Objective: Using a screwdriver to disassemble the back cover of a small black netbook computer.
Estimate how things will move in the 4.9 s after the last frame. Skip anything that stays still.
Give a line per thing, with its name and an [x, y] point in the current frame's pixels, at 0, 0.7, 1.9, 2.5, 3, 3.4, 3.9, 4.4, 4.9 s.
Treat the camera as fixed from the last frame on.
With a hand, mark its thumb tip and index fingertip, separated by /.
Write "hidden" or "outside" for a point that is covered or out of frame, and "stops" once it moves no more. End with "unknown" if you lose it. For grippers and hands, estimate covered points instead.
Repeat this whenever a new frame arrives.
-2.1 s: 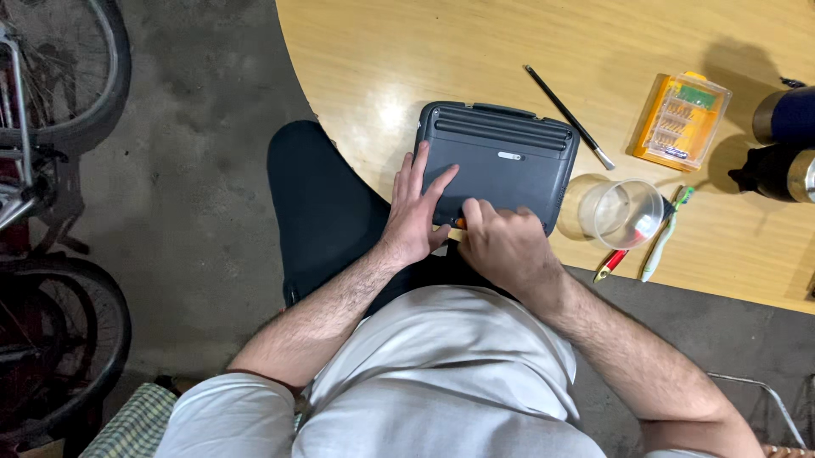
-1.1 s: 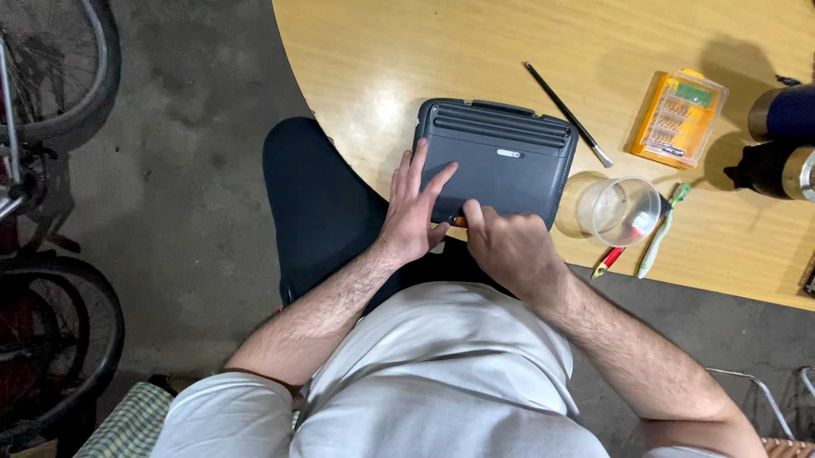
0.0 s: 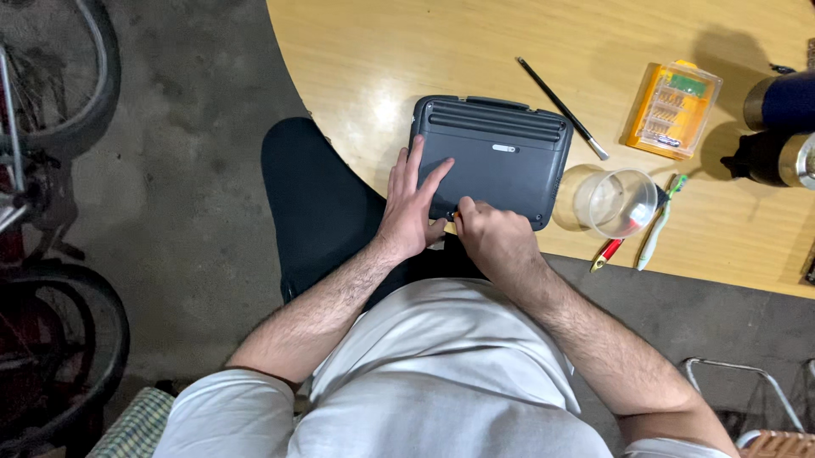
orange-red screwdriver: [458, 218] [536, 256] [629, 222] [601, 238] [551, 228] [537, 227] stops
left hand: [442, 223]/[452, 161] [492, 253]/[493, 254] [525, 257]/[515, 257] [478, 237]/[467, 229] [453, 229]/[465, 151] [470, 237]/[488, 179] [491, 223]/[511, 186] [497, 216]/[517, 179] [494, 213]/[517, 178]
right hand: [456, 216]/[472, 217] [523, 254]/[525, 249] [617, 217]/[628, 212] [605, 237]/[614, 235] [538, 221]/[567, 217] [523, 226]/[551, 217] stops

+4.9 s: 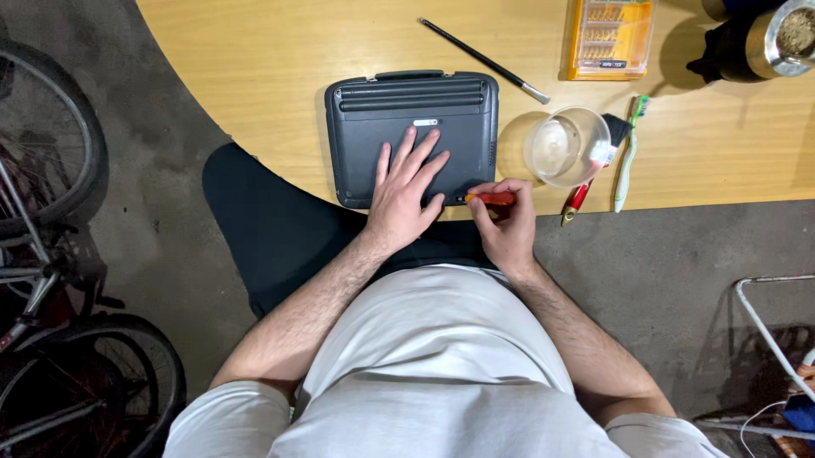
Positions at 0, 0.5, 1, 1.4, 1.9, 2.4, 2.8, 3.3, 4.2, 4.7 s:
orange-red screwdriver: [486, 198] [483, 199] [453, 205] [451, 202] [447, 208] [449, 209] [449, 209] [447, 207] [450, 205] [454, 204]
left hand: [438, 195]/[449, 155] [438, 195]/[449, 155] [438, 201]/[449, 154] [437, 207]/[447, 166] [458, 212]/[453, 205] [461, 214]/[456, 204] [461, 213]/[458, 202] [462, 202]/[453, 204] [461, 206]/[459, 199] [463, 209]/[461, 202]
right hand: [472, 198]/[494, 190] [468, 199]/[488, 193] [453, 211]/[462, 211] [451, 205]/[467, 206] [450, 217]/[468, 219] [448, 223]/[468, 216] [455, 209]/[467, 212] [471, 205]/[473, 206] [465, 209]/[471, 212] [456, 205]/[470, 203]

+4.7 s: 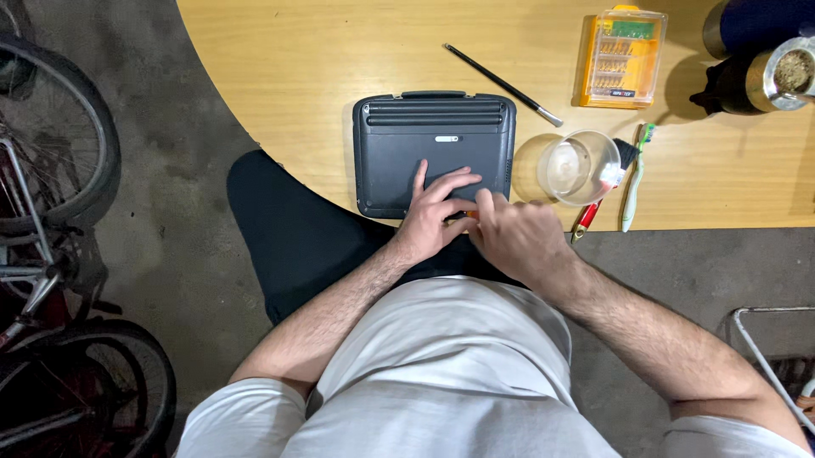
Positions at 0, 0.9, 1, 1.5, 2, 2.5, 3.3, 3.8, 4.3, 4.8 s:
orange-red screwdriver: [472, 214] [472, 212] [469, 213] [469, 213] [471, 210] [608, 218] [615, 179] [610, 204] [561, 227] [543, 229]
left hand: [479, 220]/[478, 212] [446, 194]/[435, 199] [447, 193]/[442, 198] [448, 194]/[438, 199] [454, 202]/[446, 204] [479, 232]/[442, 237] [480, 228]/[442, 233] [467, 220]/[453, 227] [475, 242]/[451, 234] [465, 219]/[493, 177]
right hand: [475, 214]/[489, 213] [479, 213]/[492, 220] [481, 215]/[491, 223] [480, 216]/[483, 221] [476, 216]/[479, 223] [592, 211]/[601, 206] [607, 170]/[612, 162] [617, 205]/[623, 200] [552, 217]/[567, 219] [532, 224]/[553, 223]

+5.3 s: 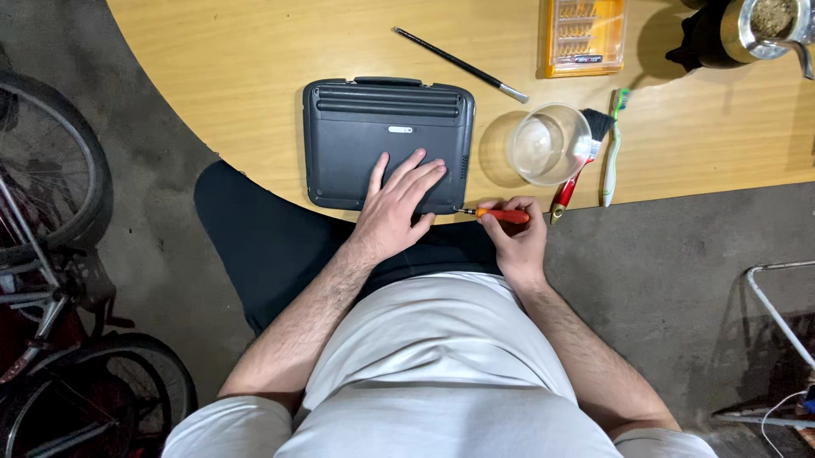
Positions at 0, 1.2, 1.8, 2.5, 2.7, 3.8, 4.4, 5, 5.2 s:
orange-red screwdriver: [498, 215] [498, 217] [493, 216] [463, 210] stops
left hand: [430, 213]/[445, 170] [453, 203]/[458, 170] [448, 200]/[457, 170] [449, 210]/[456, 174] [449, 210]/[456, 173] [456, 211]/[451, 205] [461, 214]/[457, 205] [467, 215]/[466, 209] [466, 206]/[462, 208]
right hand: [484, 213]/[505, 208] [486, 213]/[507, 212] [480, 217]/[498, 212] [469, 214]/[473, 214] [466, 216]/[477, 217] [467, 219]/[475, 211] [466, 218]/[478, 219] [475, 218]/[479, 212] [474, 216]/[483, 217]

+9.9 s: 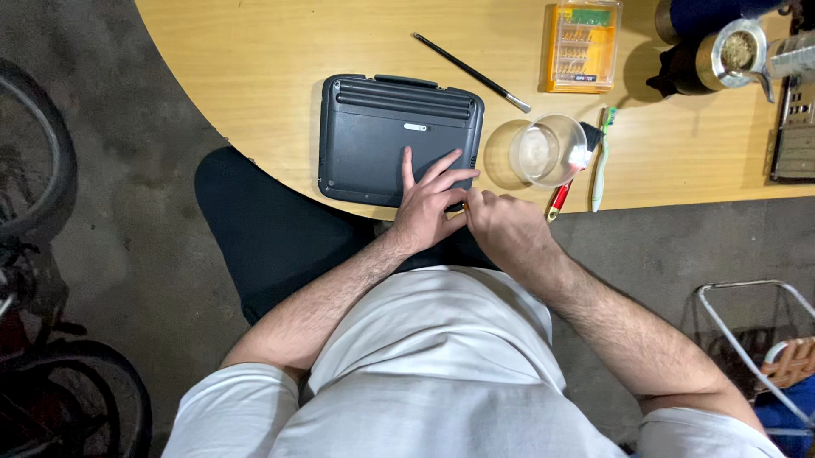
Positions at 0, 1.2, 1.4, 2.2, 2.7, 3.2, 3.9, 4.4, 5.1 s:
small black netbook: [400, 142] [400, 142] [400, 142] [373, 152] [413, 126] [387, 147] [387, 149] [389, 135] [385, 92]
orange-red screwdriver: [467, 206] [504, 184] [499, 174] [509, 177] stops
left hand: [476, 210]/[470, 204] [367, 187]/[375, 185] [332, 157]/[322, 171] [330, 164]/[303, 158] [427, 253]/[409, 139] [371, 218]/[373, 157] [360, 207]/[373, 169] [343, 183]/[343, 142] [276, 21]/[288, 27]
right hand: [478, 210]/[481, 208] [499, 212]/[496, 190] [486, 210]/[486, 185] [417, 205]/[446, 153] [452, 228]/[438, 123] [447, 189]/[461, 154] [441, 210]/[464, 168] [441, 199]/[458, 181] [447, 198]/[466, 160]

